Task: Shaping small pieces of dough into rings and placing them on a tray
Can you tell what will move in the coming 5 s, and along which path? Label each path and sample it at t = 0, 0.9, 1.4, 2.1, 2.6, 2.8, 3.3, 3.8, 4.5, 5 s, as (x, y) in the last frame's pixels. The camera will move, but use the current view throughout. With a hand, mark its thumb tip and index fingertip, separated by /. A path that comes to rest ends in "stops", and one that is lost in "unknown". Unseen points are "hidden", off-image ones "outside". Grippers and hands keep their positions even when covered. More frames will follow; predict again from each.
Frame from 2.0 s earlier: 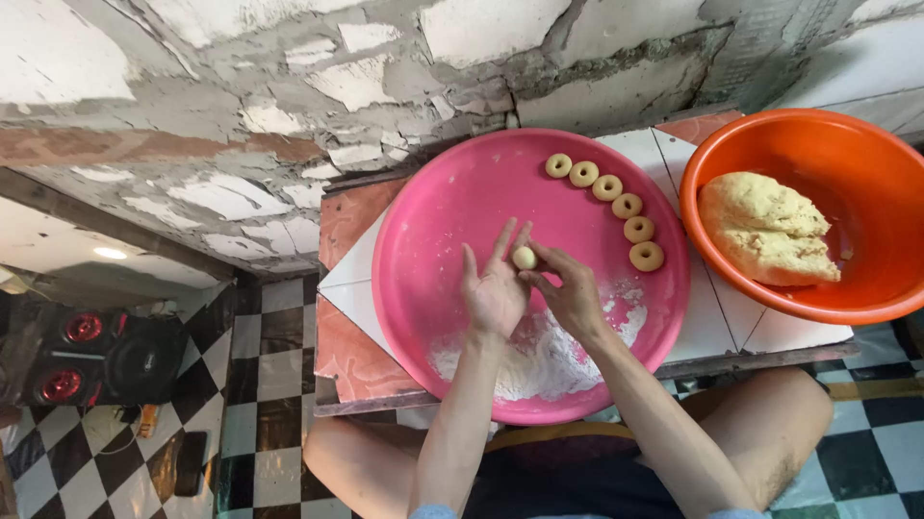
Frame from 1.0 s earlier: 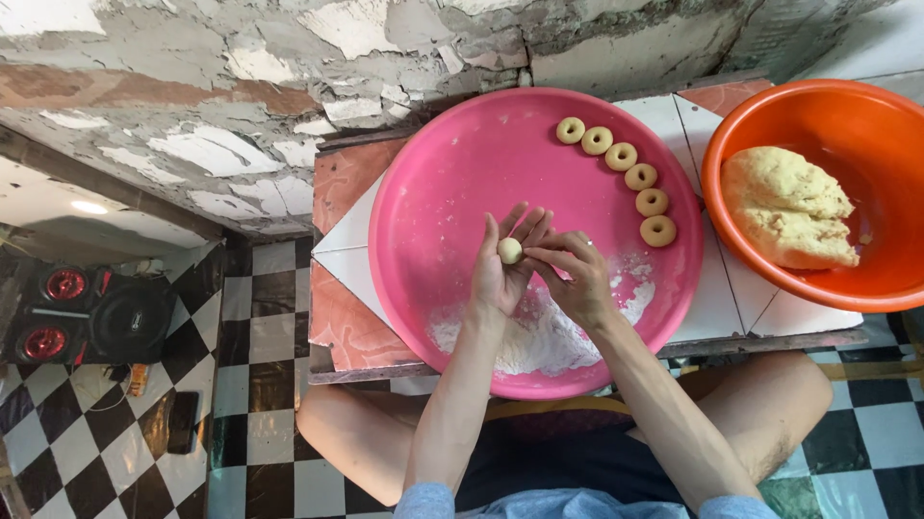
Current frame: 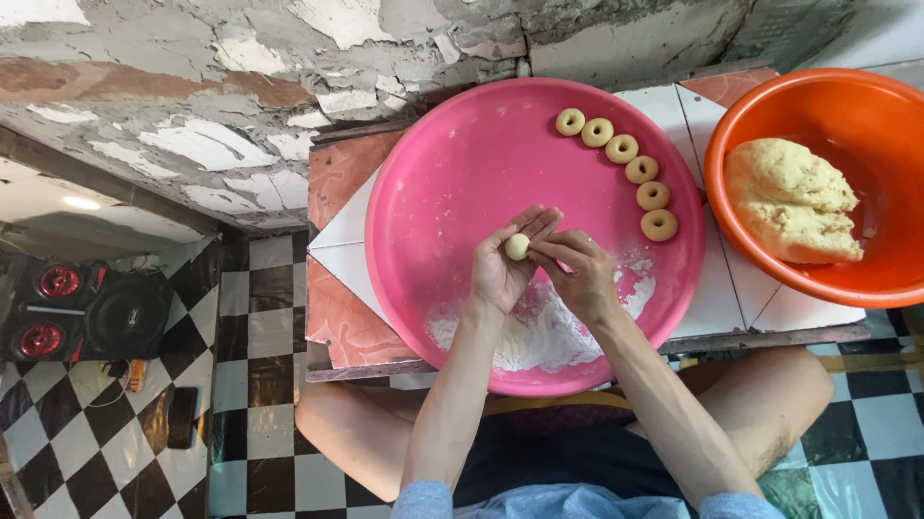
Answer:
left hand: (512, 228)/(537, 205) (517, 228)/(539, 208) (510, 218)/(525, 200) (517, 222)/(525, 195) (523, 222)/(532, 196) (521, 222)/(531, 197) (520, 224)/(531, 196) (520, 224)/(529, 197) (512, 218)/(529, 195) (517, 223)/(521, 189)

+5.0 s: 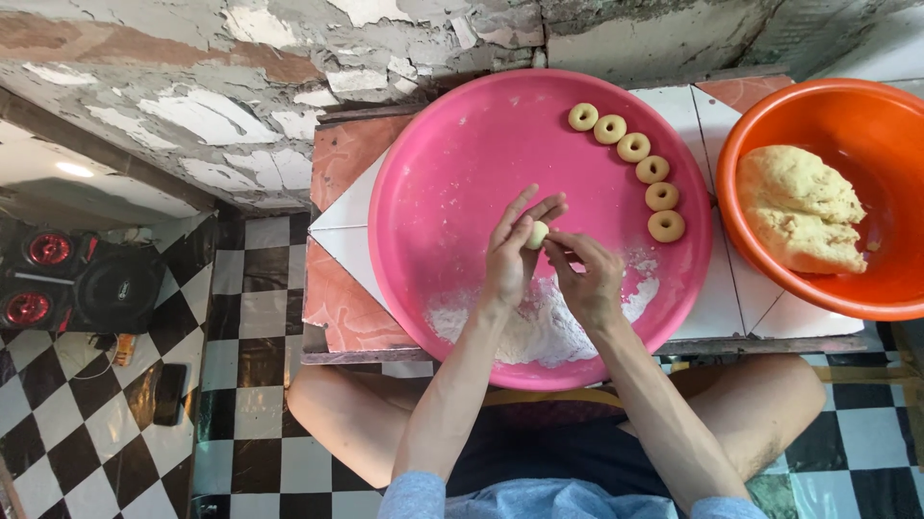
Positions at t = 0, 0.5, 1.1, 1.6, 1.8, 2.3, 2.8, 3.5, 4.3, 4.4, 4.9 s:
small pale dough ball: (536, 234) (540, 226) (543, 229) (540, 232) (541, 230) (541, 233) (542, 234) (546, 225) (566, 223) (571, 225) (567, 231)
left hand: (529, 218)/(534, 183) (531, 217)/(534, 181) (530, 215)/(541, 185) (531, 219)/(543, 188) (533, 218)/(542, 187) (535, 219)/(542, 195) (532, 221)/(541, 197) (536, 223)/(542, 190) (568, 240)/(557, 204) (575, 243)/(561, 207) (586, 252)/(570, 207)
right hand: (549, 240)/(548, 235) (552, 234)/(554, 231) (552, 237)/(553, 233) (554, 237)/(553, 235) (555, 236)/(555, 232) (549, 240)/(552, 238) (549, 236)/(551, 233) (560, 232)/(558, 228) (590, 220)/(562, 221) stops

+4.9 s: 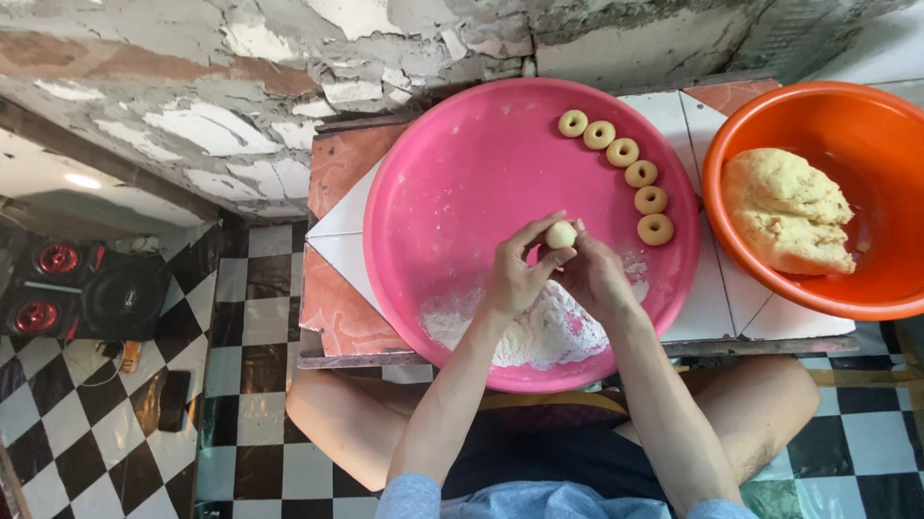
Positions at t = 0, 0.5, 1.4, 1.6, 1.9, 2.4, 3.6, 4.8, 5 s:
small pale dough ball: (560, 235) (541, 226) hidden hidden hidden hidden hidden hidden hidden
left hand: (578, 256)/(563, 212) (560, 242)/(543, 206) (493, 262)/(541, 227) (467, 255)/(522, 200) (446, 258)/(505, 196) (469, 265)/(530, 219) (440, 269)/(521, 213) (449, 277)/(518, 227) (438, 266)/(514, 222)
right hand: (587, 222)/(555, 228) (551, 238)/(557, 226) (507, 286)/(522, 206) (482, 351)/(486, 255) (501, 338)/(517, 247) (507, 329)/(500, 252) (495, 376)/(499, 269) (478, 369)/(471, 283) (471, 386)/(461, 297)

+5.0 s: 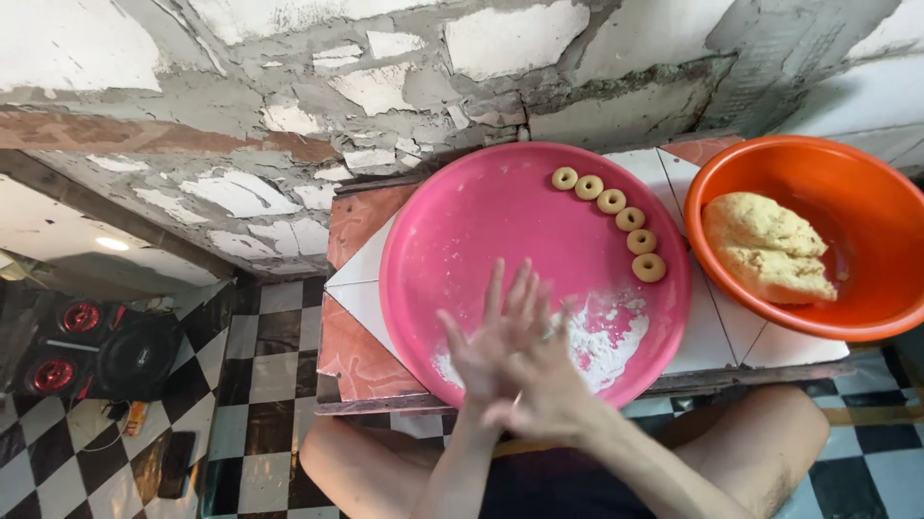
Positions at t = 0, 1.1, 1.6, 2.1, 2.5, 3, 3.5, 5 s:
left hand: (443, 307)/(510, 264) (487, 332)/(554, 295) (445, 320)/(513, 271) (461, 329)/(526, 296) (482, 335)/(548, 319) (456, 324)/(517, 283) (476, 347)/(547, 316) (442, 361)/(500, 289)
right hand: (481, 415)/(467, 332) (492, 361)/(495, 301) (495, 419)/(475, 327) (493, 391)/(485, 324) (510, 369)/(515, 294) (486, 460)/(462, 379) (500, 388)/(496, 314) (474, 456)/(449, 353)

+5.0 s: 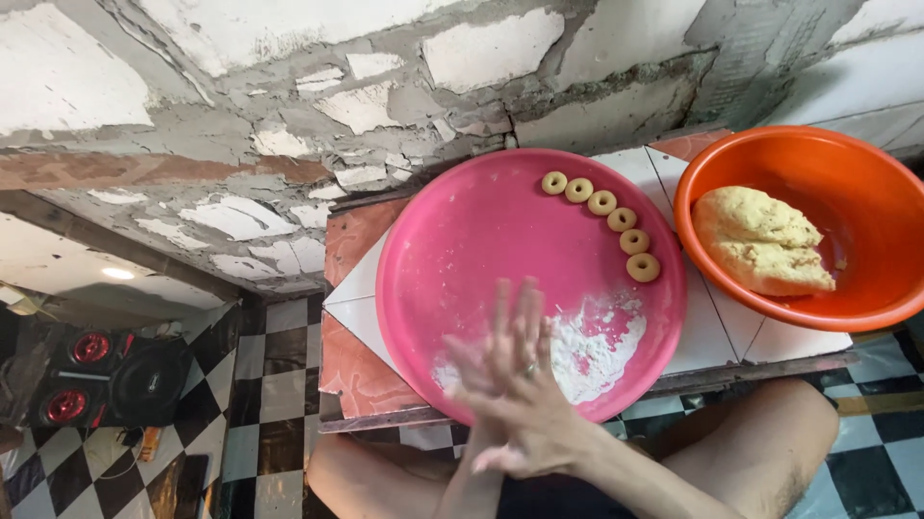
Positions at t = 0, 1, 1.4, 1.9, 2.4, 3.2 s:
left hand: (437, 365)/(492, 291) (425, 330)/(483, 271) (444, 327)/(511, 278) (457, 330)/(523, 284) (440, 329)/(509, 281) (461, 323)/(529, 273)
right hand: (468, 461)/(440, 358) (462, 473)/(427, 396) (469, 443)/(456, 353) (500, 370)/(502, 296) (467, 447)/(438, 372) (494, 378)/(486, 294)

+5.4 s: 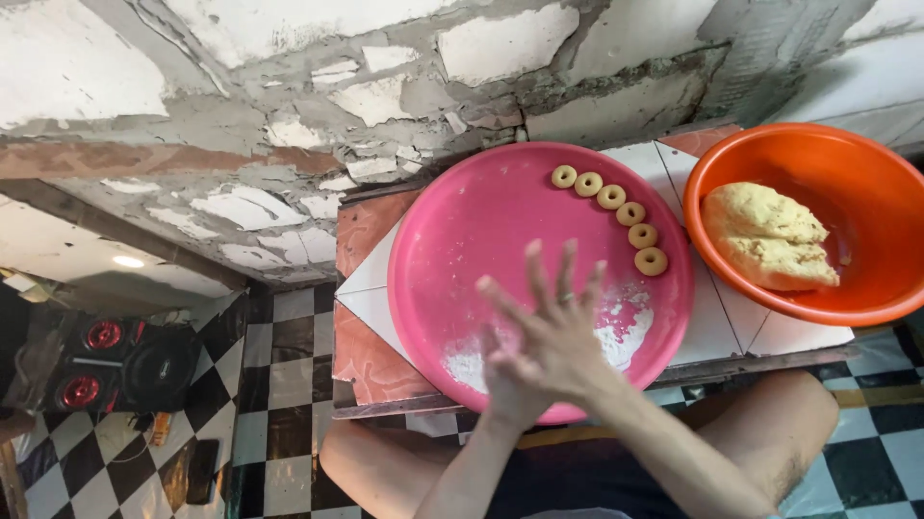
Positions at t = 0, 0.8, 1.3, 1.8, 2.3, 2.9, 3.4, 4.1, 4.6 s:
left hand: (469, 345)/(526, 269) (433, 322)/(505, 273) (418, 320)/(488, 268) (444, 330)/(511, 290) (466, 334)/(532, 293) (453, 333)/(514, 283) (459, 339)/(530, 295) (448, 337)/(517, 290) (451, 330)/(509, 279)
right hand: (493, 371)/(487, 290) (473, 414)/(456, 339) (467, 413)/(451, 341) (480, 420)/(459, 350) (476, 423)/(451, 359) (476, 450)/(442, 378) (497, 402)/(480, 325) (488, 399)/(472, 329) (475, 430)/(453, 357)

